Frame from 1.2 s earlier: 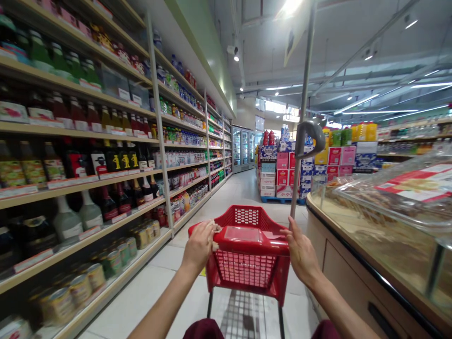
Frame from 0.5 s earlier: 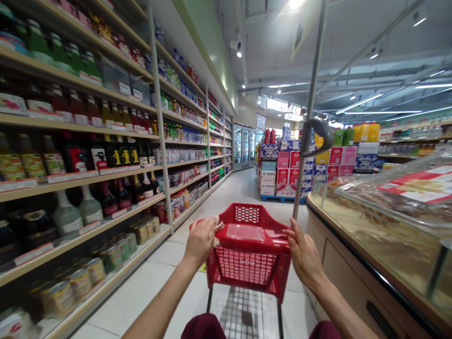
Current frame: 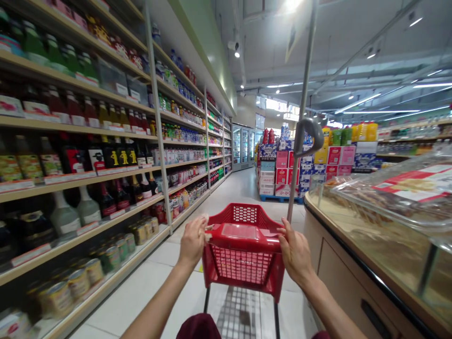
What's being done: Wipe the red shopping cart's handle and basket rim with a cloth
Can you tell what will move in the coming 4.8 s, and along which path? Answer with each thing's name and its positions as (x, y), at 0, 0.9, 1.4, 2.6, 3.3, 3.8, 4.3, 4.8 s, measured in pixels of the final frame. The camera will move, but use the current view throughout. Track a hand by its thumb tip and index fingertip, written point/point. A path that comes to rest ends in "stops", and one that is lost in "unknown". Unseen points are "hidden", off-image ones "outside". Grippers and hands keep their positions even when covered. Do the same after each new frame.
red shopping cart: (244, 250) (239, 250) (237, 252) (244, 250) (252, 248) (255, 249) (254, 249) (249, 246)
white cloth: (206, 231) (266, 233) (270, 235) (221, 229) (229, 226) (221, 226) (220, 226) (259, 230)
left hand: (208, 228)/(212, 220) (261, 240)/(266, 230) (268, 246)/(272, 235) (216, 233)/(221, 224) (235, 231)/(241, 223) (225, 232)/(229, 223) (217, 232)/(222, 223) (252, 240)/(251, 217)
right hand: (283, 238)/(283, 219) (289, 233)/(288, 216) (292, 235)/(290, 217) (283, 241)/(280, 225) (283, 240)/(281, 224) (283, 239)/(283, 223) (283, 239)/(282, 223) (266, 235)/(263, 219)

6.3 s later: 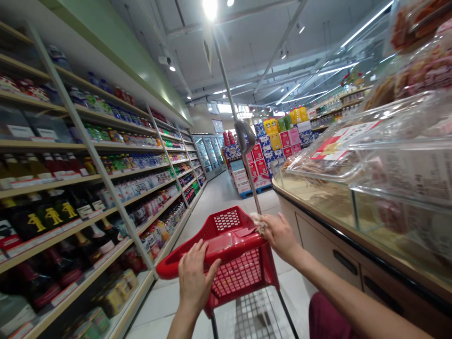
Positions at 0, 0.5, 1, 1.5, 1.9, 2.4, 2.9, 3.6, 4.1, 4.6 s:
white cloth: (259, 224) (252, 221) (239, 236) (252, 225) (257, 226) (262, 217) (256, 220) (232, 229) (233, 227) (251, 212)
left hand: (216, 259)/(208, 243) (222, 250)/(217, 236) (228, 247)/(222, 233) (228, 247)/(222, 233) (230, 245)/(225, 231) (232, 244)/(225, 231) (234, 245)/(227, 231) (225, 248)/(219, 234) (221, 251)/(219, 238) (221, 251)/(214, 242)
right hand: (261, 234)/(250, 224) (258, 231)/(249, 225) (252, 238)/(245, 234) (257, 226)/(248, 221) (261, 226)/(252, 220) (262, 221)/(255, 214) (258, 221)/(250, 214) (239, 240)/(233, 224) (242, 232)/(234, 225) (251, 221)/(243, 213)

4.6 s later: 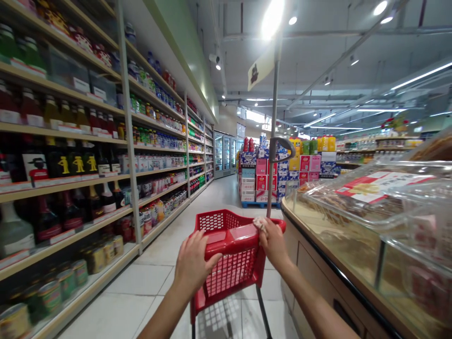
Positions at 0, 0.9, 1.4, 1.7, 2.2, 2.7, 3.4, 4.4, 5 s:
red shopping cart: (227, 256) (227, 256) (227, 260) (229, 266) (230, 269) (231, 273) (233, 274) (231, 275) (233, 271)
white cloth: (259, 224) (266, 223) (280, 233) (291, 236) (292, 237) (300, 232) (320, 240) (295, 281) (288, 255)
left hand: (219, 253)/(214, 241) (243, 262)/(236, 249) (253, 264)/(243, 248) (246, 264)/(237, 252) (227, 269)/(226, 263) (233, 276)/(235, 269) (231, 286)/(235, 266) (231, 289)/(236, 267) (231, 290)/(235, 264)
right hand: (257, 233)/(251, 222) (269, 229)/(262, 222) (287, 240)/(277, 231) (295, 246)/(285, 236) (290, 244)/(283, 235) (297, 245)/(288, 234) (318, 260)/(309, 243) (310, 283)/(297, 264) (294, 279)/(284, 263)

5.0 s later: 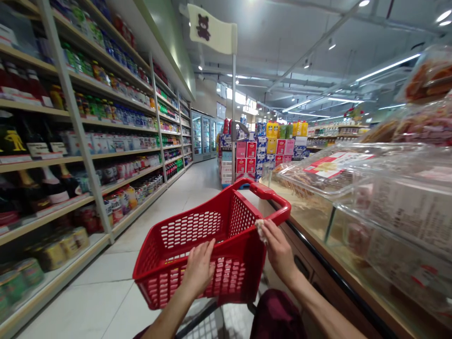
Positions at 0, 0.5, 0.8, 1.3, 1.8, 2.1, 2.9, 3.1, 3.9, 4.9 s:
white cloth: (261, 229) (237, 251) (213, 252) (159, 297) (161, 290) (189, 286) (191, 297) (194, 277) (223, 262) (252, 261)
left hand: (209, 265)/(212, 242) (190, 274)/(193, 252) (173, 284)/(177, 258) (130, 304)/(146, 271) (128, 303)/(148, 269) (152, 295)/(168, 264) (199, 305)/(201, 300) (184, 307)/(200, 282) (190, 284)/(200, 253) (205, 276)/(216, 248)
right hand: (264, 248)/(257, 236) (245, 261)/(235, 252) (219, 272)/(210, 262) (156, 306)/(147, 302) (164, 307)/(156, 302) (195, 292)/(182, 287) (194, 333)/(186, 298) (200, 292)/(189, 281) (227, 283)/(218, 276) (254, 266)/(247, 260)

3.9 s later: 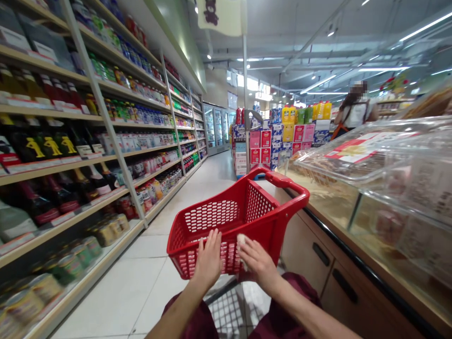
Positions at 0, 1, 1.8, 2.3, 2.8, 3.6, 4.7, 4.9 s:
white cloth: (242, 243) (269, 243) (294, 226) (281, 198) (277, 202) (250, 218) (239, 224) (256, 213)
left hand: (213, 260)/(220, 235) (226, 254)/(234, 231) unknown
right hand: (246, 261)/(238, 255) (271, 248)/(264, 243) (302, 232)/(290, 223) (282, 212)/(272, 208) (282, 211)/(274, 206) (262, 224)/(253, 219) (246, 232)/(239, 226) (252, 229)/(243, 221)

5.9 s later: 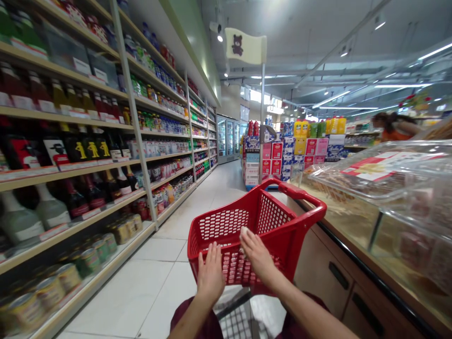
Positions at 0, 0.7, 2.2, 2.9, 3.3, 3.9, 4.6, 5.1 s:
red shopping cart: (249, 238) (250, 240) (246, 233) (244, 233) (245, 233) (243, 232) (249, 226) (252, 222)
white cloth: (244, 233) hidden (270, 216) (285, 206) (289, 205) (271, 215) (260, 227) (263, 231)
left hand: (218, 273)/(221, 246) (190, 285)/(192, 256) (230, 265)/(232, 239) (230, 268)/(235, 245) (230, 269)/(235, 246) (221, 268)/(224, 245) (233, 270)/(231, 246) (237, 265)/(236, 242)

